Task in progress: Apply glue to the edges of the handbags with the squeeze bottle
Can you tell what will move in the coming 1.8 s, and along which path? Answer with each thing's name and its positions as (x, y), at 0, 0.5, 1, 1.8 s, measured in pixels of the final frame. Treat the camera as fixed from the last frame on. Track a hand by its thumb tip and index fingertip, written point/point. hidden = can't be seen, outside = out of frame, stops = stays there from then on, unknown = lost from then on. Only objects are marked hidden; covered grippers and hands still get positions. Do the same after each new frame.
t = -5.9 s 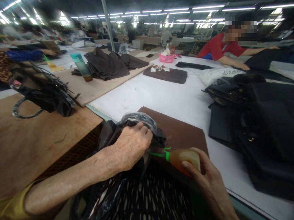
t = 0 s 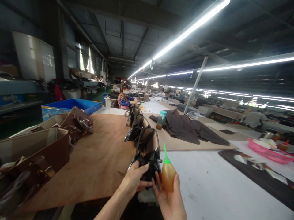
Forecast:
glue squeeze bottle with green nozzle: (169, 175) (171, 176) (172, 175) (173, 156)
black handbag with wrapped handles: (148, 158) (151, 159) (142, 164) (147, 151)
left hand: (148, 165)/(148, 166) (139, 164)/(139, 159) (135, 171)/(137, 181) (140, 154)/(141, 157)
right hand: (175, 174)/(168, 170) (178, 173)/(172, 170) (179, 172)/(170, 168) (179, 153)/(172, 153)

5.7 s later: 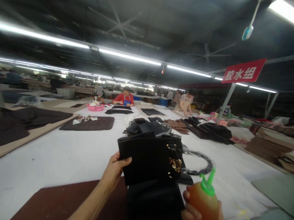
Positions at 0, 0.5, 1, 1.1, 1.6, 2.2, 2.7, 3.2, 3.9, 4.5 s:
glue squeeze bottle with green nozzle: hidden hidden hidden (147, 156) (103, 155) (81, 163) (93, 174) (97, 167) (69, 165) (75, 164)
black handbag with wrapped handles: (151, 160) (114, 145) outside outside outside outside outside outside outside outside
left hand: (133, 160)/(133, 152) (98, 149)/(99, 142) (56, 185)/(60, 178) (65, 187)/(71, 180) (67, 196)/(77, 178) outside (8, 202)/(45, 167) outside/(60, 198) outside outside

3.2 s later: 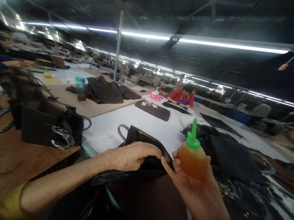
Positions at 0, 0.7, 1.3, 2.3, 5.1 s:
glue squeeze bottle with green nozzle: (192, 159) (170, 141) (172, 143) (170, 144) hidden
black handbag with wrapped handles: (142, 160) (140, 159) (127, 165) (134, 167) (138, 154)
left hand: (143, 158)/(166, 162) (136, 162)/(135, 164) (103, 148)/(117, 147) unknown
right hand: (206, 154)/(188, 147) (182, 135)/(171, 133) (183, 136)/(172, 134) (180, 137)/(171, 137) unknown

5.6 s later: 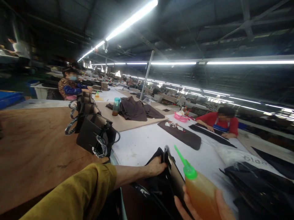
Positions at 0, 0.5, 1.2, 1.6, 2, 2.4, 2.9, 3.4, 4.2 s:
glue squeeze bottle with green nozzle: hidden (233, 205) outside outside outside outside outside outside outside
black handbag with wrapped handles: (168, 185) (176, 186) outside outside outside outside outside outside outside

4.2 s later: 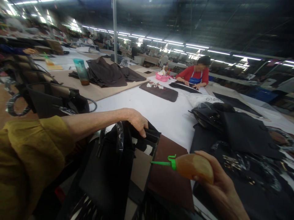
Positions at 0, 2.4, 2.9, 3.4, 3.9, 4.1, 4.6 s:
glue squeeze bottle with green nozzle: (194, 167) (175, 150) (174, 154) (172, 159) (171, 162) (171, 164) (169, 165)
black handbag with wrapped handles: (119, 166) hidden hidden (123, 148) (118, 158) (117, 159) (117, 161)
right hand: (193, 171)/(197, 155) (175, 152)/(180, 142) (176, 154)/(178, 145) (174, 158)/(176, 150) (173, 159)/(175, 154) (171, 163)/(175, 156) (170, 162)/(174, 157)

